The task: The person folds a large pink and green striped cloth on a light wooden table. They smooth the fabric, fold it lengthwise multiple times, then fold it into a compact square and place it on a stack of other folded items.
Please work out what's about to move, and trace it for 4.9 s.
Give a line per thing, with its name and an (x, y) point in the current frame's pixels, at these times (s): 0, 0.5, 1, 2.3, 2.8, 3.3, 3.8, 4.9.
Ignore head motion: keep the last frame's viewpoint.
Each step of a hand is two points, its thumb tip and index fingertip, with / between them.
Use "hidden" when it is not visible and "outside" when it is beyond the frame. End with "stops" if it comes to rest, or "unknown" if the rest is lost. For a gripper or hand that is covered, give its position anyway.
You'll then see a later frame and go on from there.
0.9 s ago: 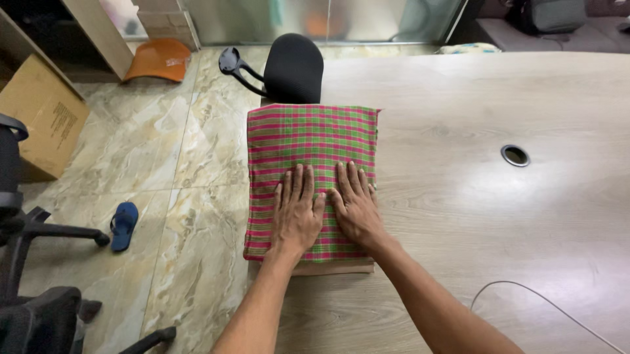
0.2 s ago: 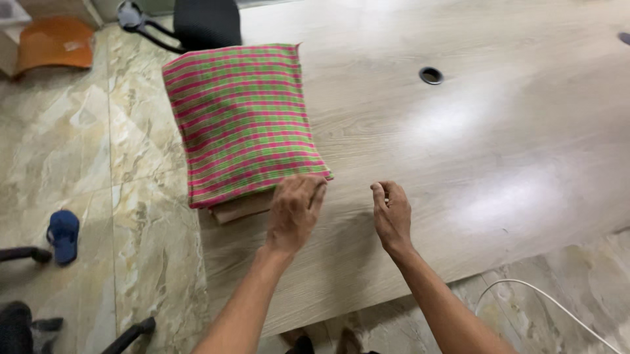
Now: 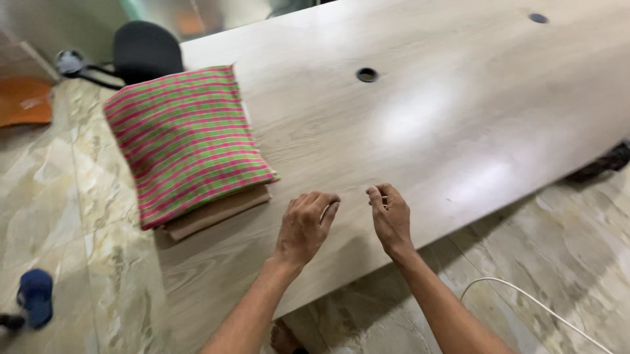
left hand: (335, 207)/(334, 202) outside outside outside outside outside outside outside
right hand: (372, 188)/(369, 191) outside outside outside outside outside outside outside

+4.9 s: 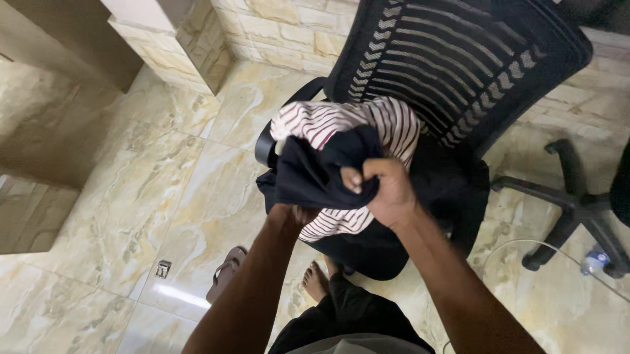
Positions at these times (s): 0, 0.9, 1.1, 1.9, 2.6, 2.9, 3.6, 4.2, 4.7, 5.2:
dark navy trousers: (325, 169) (324, 159) (331, 159) (237, 145) (262, 173) (225, 207) outside outside outside hidden
white shirt with maroon stripes: (379, 126) (383, 167) (383, 219) (383, 219) (383, 219) (383, 219) (383, 219) hidden hidden hidden
left hand: (299, 162)/(320, 158) (309, 138)/(330, 136) (308, 134)/(332, 130) (194, 143)/(210, 119) (216, 300)/(218, 302) (196, 285)/(195, 286) outside outside outside unknown
right hand: (363, 175)/(359, 171) (374, 180)/(389, 177) (382, 163)/(381, 165) (347, 178)/(340, 187) (264, 148)/(246, 150) (221, 183)/(205, 192) outside outside outside unknown

